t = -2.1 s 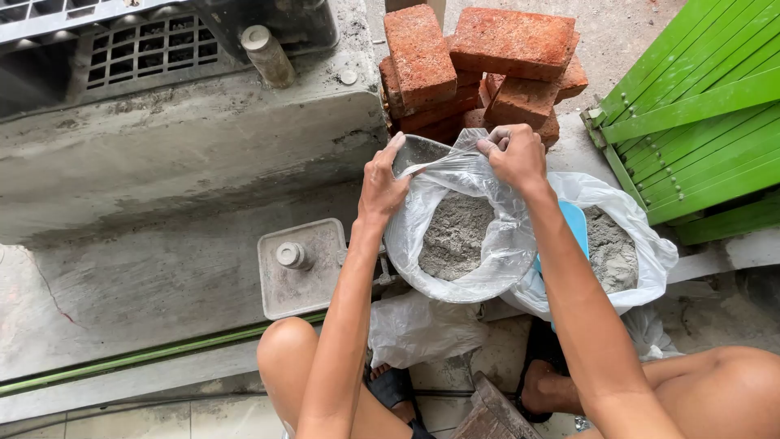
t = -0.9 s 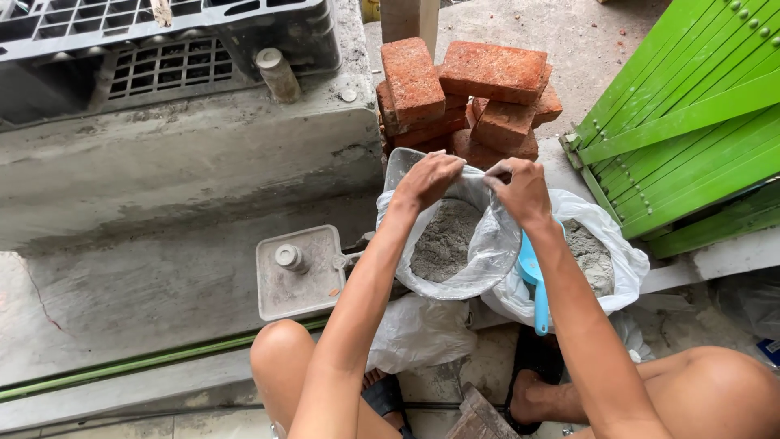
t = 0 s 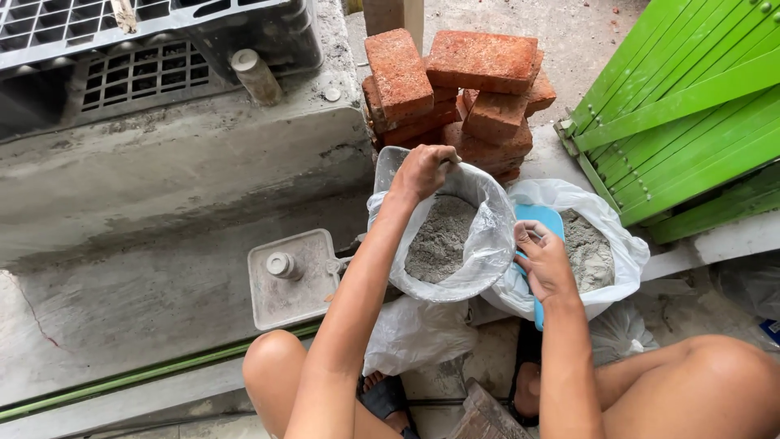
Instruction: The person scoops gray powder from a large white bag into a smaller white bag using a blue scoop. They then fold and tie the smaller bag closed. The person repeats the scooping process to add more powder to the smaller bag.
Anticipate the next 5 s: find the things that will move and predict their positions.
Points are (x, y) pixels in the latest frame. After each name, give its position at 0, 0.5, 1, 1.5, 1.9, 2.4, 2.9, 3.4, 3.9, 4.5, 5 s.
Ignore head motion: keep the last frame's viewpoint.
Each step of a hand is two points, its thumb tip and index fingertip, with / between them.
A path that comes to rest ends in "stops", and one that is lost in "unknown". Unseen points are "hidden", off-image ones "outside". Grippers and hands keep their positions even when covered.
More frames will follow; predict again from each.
left hand: (453, 165)/(454, 168) (454, 171)/(457, 169) (498, 194)/(500, 186) (497, 188)/(497, 184) (427, 203)/(415, 184) (381, 237)/(375, 235) (379, 231)/(369, 241) (375, 231)/(376, 246) (376, 230)/(379, 245) (379, 236)/(378, 250) (375, 230)/(371, 233)
right hand: (517, 224)/(512, 226) (526, 220)/(503, 234) (510, 234)/(504, 238) (498, 245)/(495, 245) (532, 214)/(528, 229) (515, 228)/(518, 233) (427, 258)/(428, 251) (408, 295)/(417, 302) (398, 295)/(412, 283) (394, 295)/(398, 299) (431, 238)/(433, 227)

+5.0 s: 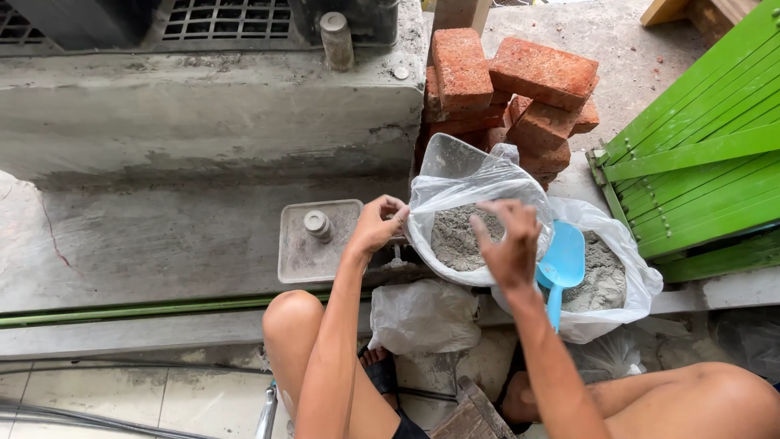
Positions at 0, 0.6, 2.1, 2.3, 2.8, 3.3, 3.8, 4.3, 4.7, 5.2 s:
blue plastic scoop: (561, 263) (561, 263) (558, 264) (593, 256) (544, 214) (516, 224) (500, 236) (487, 247) (500, 235) (519, 222)
left hand: (411, 207)/(405, 210) (427, 180)/(418, 179) (380, 184)/(384, 196) (383, 183)/(387, 196) (400, 192)/(411, 210) (410, 197)/(415, 196) (411, 195)/(414, 194) (410, 194)/(414, 194) (363, 179)/(386, 176) (380, 180)/(401, 181)
right hand: (470, 219)/(474, 210) (460, 174)/(465, 173) (562, 290)/(565, 297) (594, 289)/(590, 298) (561, 250)/(603, 245) (526, 249)/(552, 226) (508, 256)/(534, 241) (500, 263)/(525, 259) (525, 254)/(553, 258) (548, 240)/(559, 256)

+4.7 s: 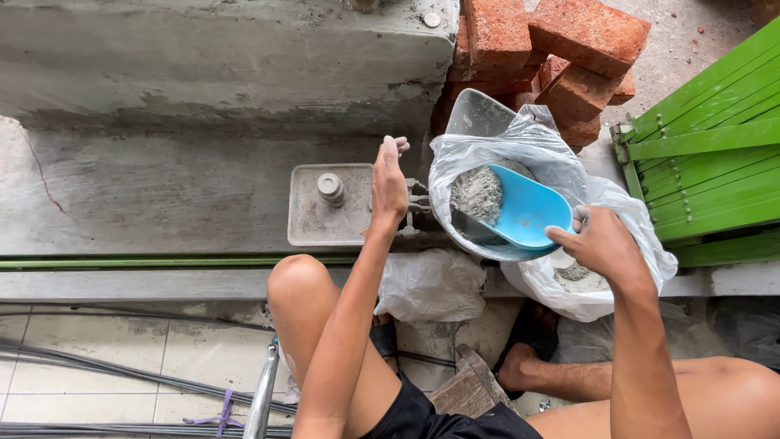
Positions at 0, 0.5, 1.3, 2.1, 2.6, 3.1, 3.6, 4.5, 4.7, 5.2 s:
blue plastic scoop: (529, 212) (552, 200) (555, 192) (580, 177) (569, 186) (561, 190) (560, 194) (531, 213) (533, 209) (527, 182)
left hand: (386, 142)/(408, 140) (404, 144)/(423, 147) (469, 172)/(466, 140) (419, 141)/(456, 138) (475, 135)/(485, 139) (473, 138)/(483, 134) (453, 144)/(474, 141) (455, 160)/(470, 150) (458, 165)/(468, 151) (465, 163)/(469, 151)
right hand: (549, 233)/(580, 239) (577, 221)/(588, 237) (587, 190)/(596, 215) (622, 180)/(641, 200) (608, 186)/(619, 195) (599, 194)/(604, 200) (599, 202)/(607, 216) (578, 234)/(603, 232) (574, 215)/(575, 213) (549, 162)/(554, 156)

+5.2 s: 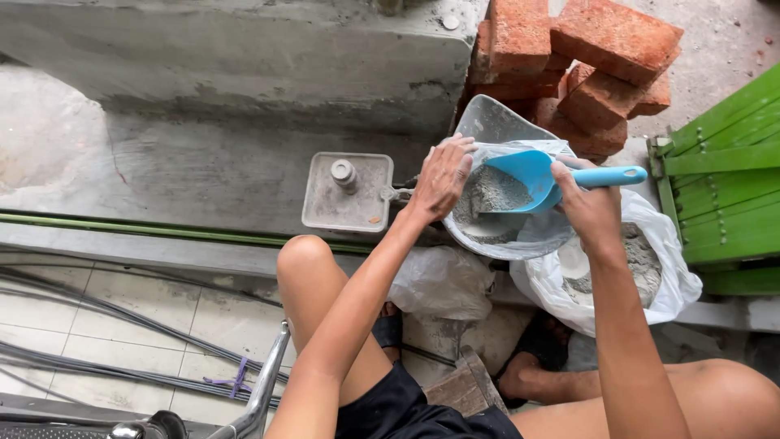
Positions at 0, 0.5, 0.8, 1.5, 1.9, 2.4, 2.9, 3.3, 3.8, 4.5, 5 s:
blue plastic scoop: (530, 180) (550, 182) (527, 192) (527, 198) (541, 191) (570, 186) (571, 183) (575, 183) (572, 182) (563, 180) (569, 185)
left hand: (470, 158)/(478, 147) (466, 157)/(476, 146) (468, 157)/(478, 146) (464, 155)/(479, 144) (462, 152)/(479, 142) (421, 133)/(466, 132) (437, 124)/(470, 130) (438, 125)/(469, 129) (432, 133)/(462, 135) (458, 143)/(486, 146) (450, 157)/(440, 170)
right hand: (552, 161)/(561, 157) (590, 165)/(582, 160) (552, 173)/(555, 169) (554, 180)/(554, 175) (578, 178)/(573, 175) (619, 178)/(609, 165) (621, 179)/(612, 168) (628, 180)/(617, 166) (620, 180)/(614, 163) (612, 174)/(605, 160) (614, 178)/(608, 164)

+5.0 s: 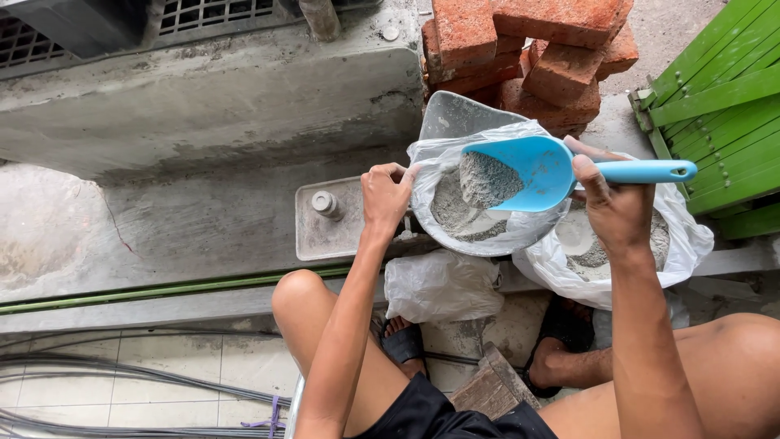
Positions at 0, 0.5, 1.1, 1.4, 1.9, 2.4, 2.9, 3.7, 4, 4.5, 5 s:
blue plastic scoop: (536, 173) (533, 173) (537, 170) (534, 172) (544, 170) (548, 168) (516, 187) (503, 195) (518, 187) (538, 173) (548, 172)
left hand: (419, 166)/(413, 180) (408, 164)/(407, 179) (405, 160)/(404, 163) (417, 179)/(408, 189) (401, 166)/(399, 176) (401, 166)/(398, 176) (420, 192)/(412, 192) (415, 184)/(414, 194) (421, 171)/(425, 161) (422, 171)/(436, 164) (432, 169)/(438, 165)
right hand: (577, 158)/(571, 143) (576, 160)/(570, 142) (579, 158)/(573, 139) (574, 162)/(570, 143) (589, 157)/(582, 140) (592, 155)/(586, 139) (527, 174)/(528, 166) (537, 178)/(534, 167) (554, 169)/(553, 162) (585, 158)/(588, 156) (592, 155)/(590, 143)

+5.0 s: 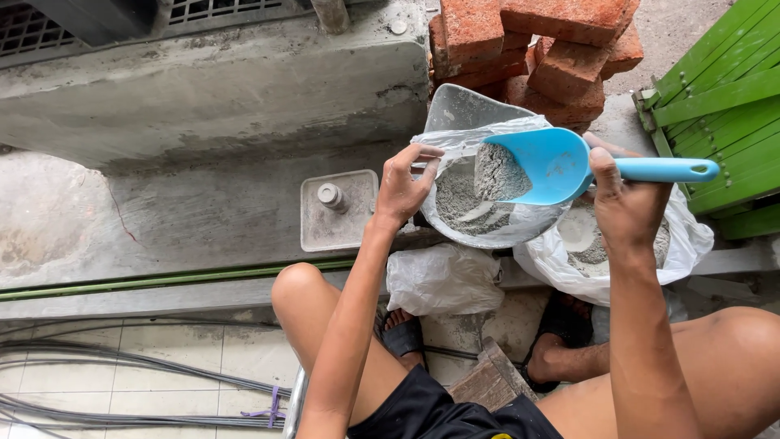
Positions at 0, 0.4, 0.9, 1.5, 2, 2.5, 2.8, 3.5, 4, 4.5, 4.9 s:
blue plastic scoop: (552, 166) (555, 165) (535, 179) (540, 173) (545, 170) (497, 191) (507, 186) (538, 164) (549, 161) stops
left hand: (437, 162)/(443, 158) (440, 159)/(448, 157) (434, 165)/(447, 159) (426, 160)/(441, 155) (424, 165)/(438, 158) (432, 184)/(434, 160) (422, 178)/(434, 145) (428, 165)/(425, 140) (430, 165)/(414, 133) (444, 152)/(451, 145) (433, 148)/(456, 151)
right hand: (595, 149)/(594, 138) (604, 149)/(596, 138) (578, 159)/(572, 149) (585, 155)/(580, 150) (586, 152)/(579, 140) (519, 175)/(521, 167) (540, 171)/(537, 160) (594, 154)/(579, 143) (607, 151)/(589, 138) (601, 154)/(596, 138) (602, 152)/(595, 143)

